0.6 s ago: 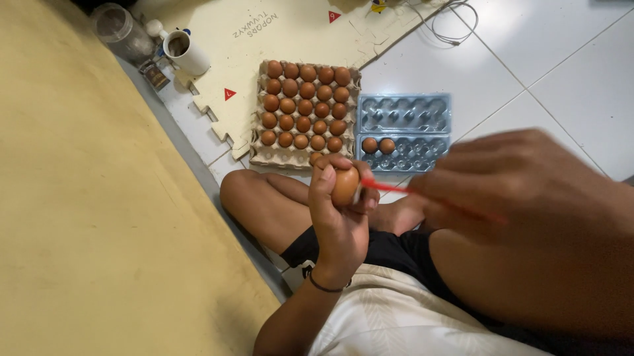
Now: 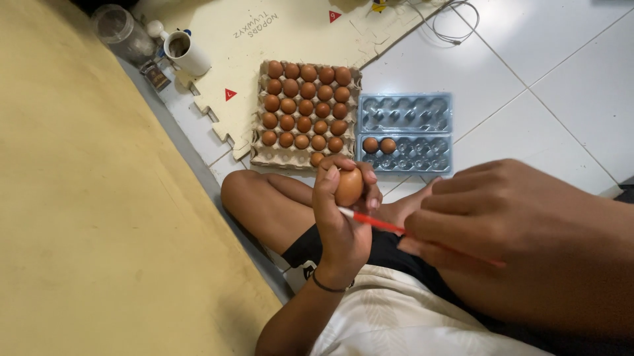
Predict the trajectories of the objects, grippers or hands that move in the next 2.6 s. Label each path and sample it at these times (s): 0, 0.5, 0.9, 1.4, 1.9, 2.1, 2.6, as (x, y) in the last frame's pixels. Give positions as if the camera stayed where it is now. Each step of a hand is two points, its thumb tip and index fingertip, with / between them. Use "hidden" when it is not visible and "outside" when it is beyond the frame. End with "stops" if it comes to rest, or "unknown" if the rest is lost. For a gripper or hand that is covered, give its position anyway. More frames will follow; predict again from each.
red toothbrush: (421, 237) (438, 183) (436, 223) (433, 189) (421, 236) (431, 209) (424, 187)
right hand: (420, 253)/(449, 262) (442, 206)/(455, 208) (444, 242)/(455, 252) (427, 214)/(444, 216) (435, 261)/(434, 260) (448, 242)/(448, 241) (435, 220)/(447, 221)

